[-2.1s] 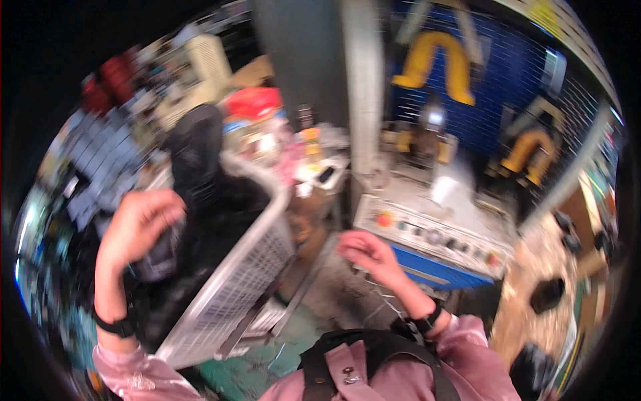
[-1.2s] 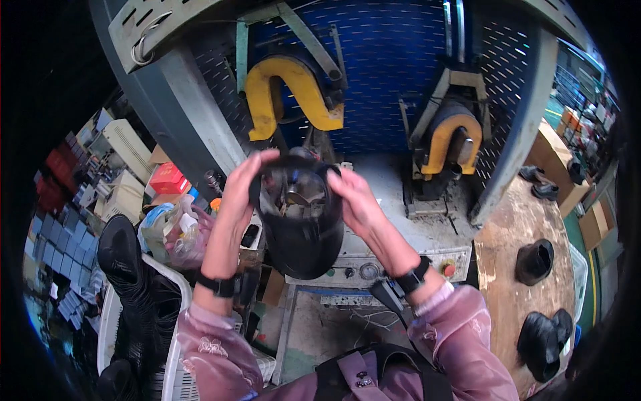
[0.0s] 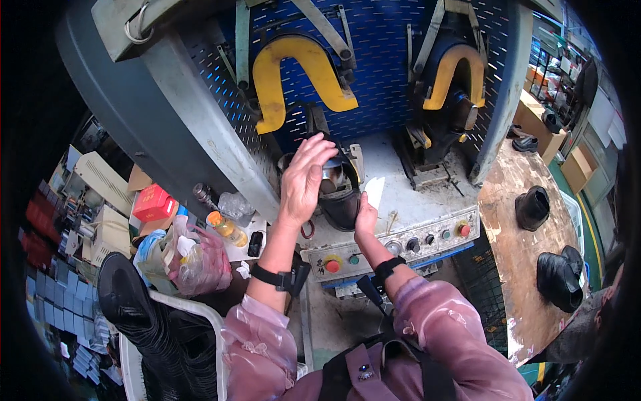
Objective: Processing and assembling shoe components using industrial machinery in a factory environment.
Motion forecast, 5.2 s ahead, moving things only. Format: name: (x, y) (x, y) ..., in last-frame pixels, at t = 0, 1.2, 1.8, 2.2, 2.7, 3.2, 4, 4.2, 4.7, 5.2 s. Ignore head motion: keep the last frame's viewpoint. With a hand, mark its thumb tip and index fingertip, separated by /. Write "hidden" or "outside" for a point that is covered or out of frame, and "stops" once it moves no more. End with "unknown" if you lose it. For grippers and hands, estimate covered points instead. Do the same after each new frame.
black leather shoe upper: (338, 190) (327, 145) (328, 147) (318, 151) stops
black leather shoe upper: (448, 122) (448, 122) (448, 122) (448, 122) (496, 208) (475, 298) (521, 302) (544, 289) (562, 269) (564, 258)
left hand: (321, 164)/(335, 152) (309, 249)/(330, 247) (321, 249)/(338, 251) (451, 167)/(448, 144) (481, 202)/(487, 187) (471, 252)/(472, 235) (489, 257)/(507, 273) (510, 252)/(518, 269) (527, 245)/(530, 254) (535, 244)/(535, 250)
right hand: (366, 193)/(355, 204) (340, 172)/(346, 170) (329, 177)/(330, 177) (421, 234)/(414, 235) (504, 240)/(489, 240) (496, 311)/(481, 302) (540, 317)/(542, 306) (557, 302)/(558, 294) (577, 276)/(578, 270) (574, 264)/(572, 260)

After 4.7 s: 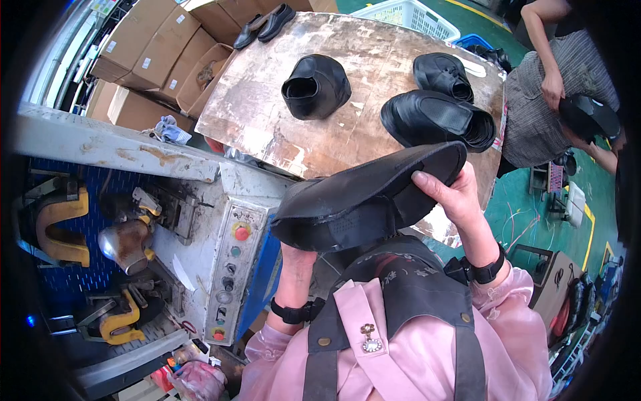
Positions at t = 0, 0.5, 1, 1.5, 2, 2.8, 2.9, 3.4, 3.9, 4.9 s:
black leather shoe upper: (366, 198) (374, 154) (305, 91) (376, 89) (488, 117) (444, 116) (445, 116) (441, 116) (434, 120) (434, 120)
left hand: (290, 205)/(306, 207) (301, 189)/(313, 189) (295, 145)/(292, 131) (374, 168)/(379, 150) (471, 187)/(491, 167) (440, 169)/(442, 151) (418, 159)/(406, 144) (417, 111)/(404, 101) (364, 204)/(365, 197) (275, 391)/(270, 385)
right hand: (416, 181)/(412, 165) (412, 130)/(407, 120) (400, 152)/(391, 152) (426, 127)/(409, 119) (504, 120)/(497, 112) (481, 137)/(487, 125) (477, 139)/(489, 123) (445, 168)/(467, 144) (460, 155)/(475, 135) (116, 314)/(111, 295)

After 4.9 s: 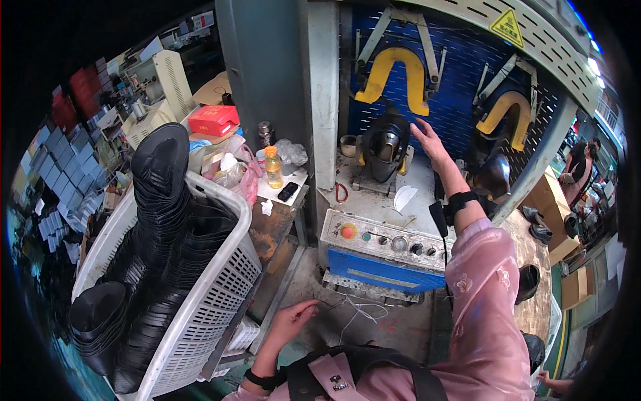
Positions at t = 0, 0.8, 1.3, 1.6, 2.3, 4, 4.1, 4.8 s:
black leather shoe upper: (386, 145) (422, 313) (500, 309) (510, 308) (531, 286) hidden hidden (523, 282)
black leather shoe upper: hidden hidden hidden hidden hidden (81, 324) (79, 323) (191, 286)
left hand: (310, 310)/(315, 302) (415, 328)/(421, 325) (478, 334)/(485, 332) (489, 328)/(496, 324) (527, 286)/(537, 281) (82, 340)/(83, 342) (83, 339)/(84, 339) (173, 299)/(173, 261)
right hand: (413, 126)/(417, 121) (454, 307)/(437, 304) (511, 324)/(510, 312) (520, 324)/(520, 311) (514, 329)/(510, 322) (210, 366)/(202, 373) (203, 361)/(195, 368) (231, 296)/(231, 276)

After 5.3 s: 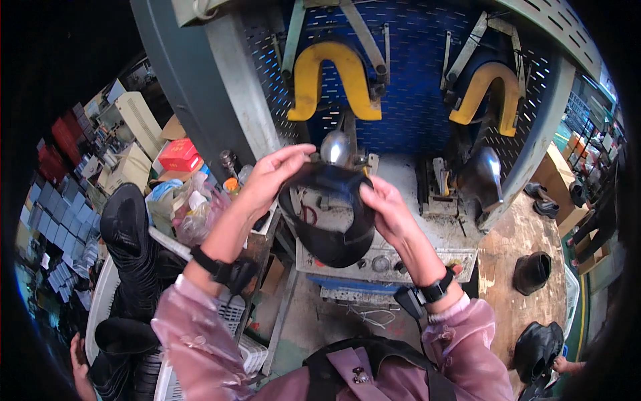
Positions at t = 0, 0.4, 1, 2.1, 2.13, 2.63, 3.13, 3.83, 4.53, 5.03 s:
black leather shoe upper: (329, 214) (346, 185) (349, 187) (360, 181) (360, 181) (370, 157) (375, 143) (340, 157) stops
left hand: (302, 156)/(315, 152) (311, 120)/(326, 118) (338, 141)/(347, 138) (270, 195)/(296, 179) (271, 200)/(298, 186) (302, 231)/(318, 228) (253, 288)/(257, 286) outside (119, 382)/(105, 374) (131, 386)/(117, 378)
right hand: (361, 188)/(351, 182) (362, 141)/(354, 148) (377, 211)/(359, 209) (360, 199)/(367, 198) (360, 197)/(367, 197) (390, 196)/(393, 194) (375, 159)/(369, 159) (359, 189)/(354, 187) (126, 330)/(127, 330) (101, 327)/(101, 327)

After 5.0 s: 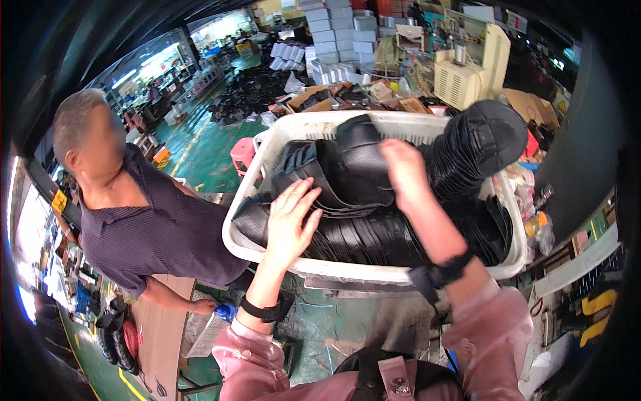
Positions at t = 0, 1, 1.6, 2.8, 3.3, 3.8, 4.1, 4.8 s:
left hand: (319, 212)/(318, 190) outside unknown

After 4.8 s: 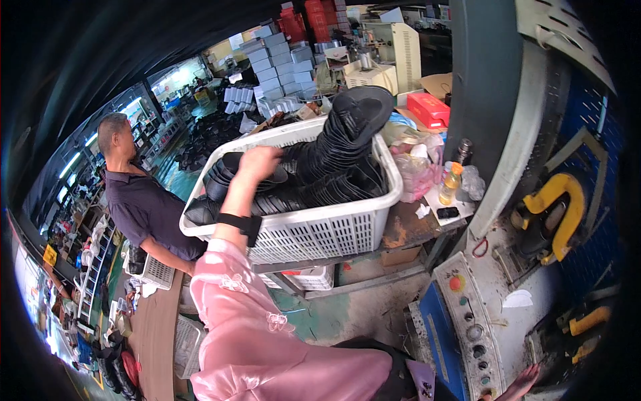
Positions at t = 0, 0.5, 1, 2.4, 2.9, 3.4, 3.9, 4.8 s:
black leather shoe upper: (250, 172) (258, 165) (273, 170) hidden hidden hidden hidden (264, 175)
left hand: (281, 164)/(282, 158) (231, 154)/(231, 152) (257, 139)/(260, 135) outside unknown
right hand: (543, 364)/(541, 359) (497, 293)/(491, 291) (549, 254)/(570, 237) unknown

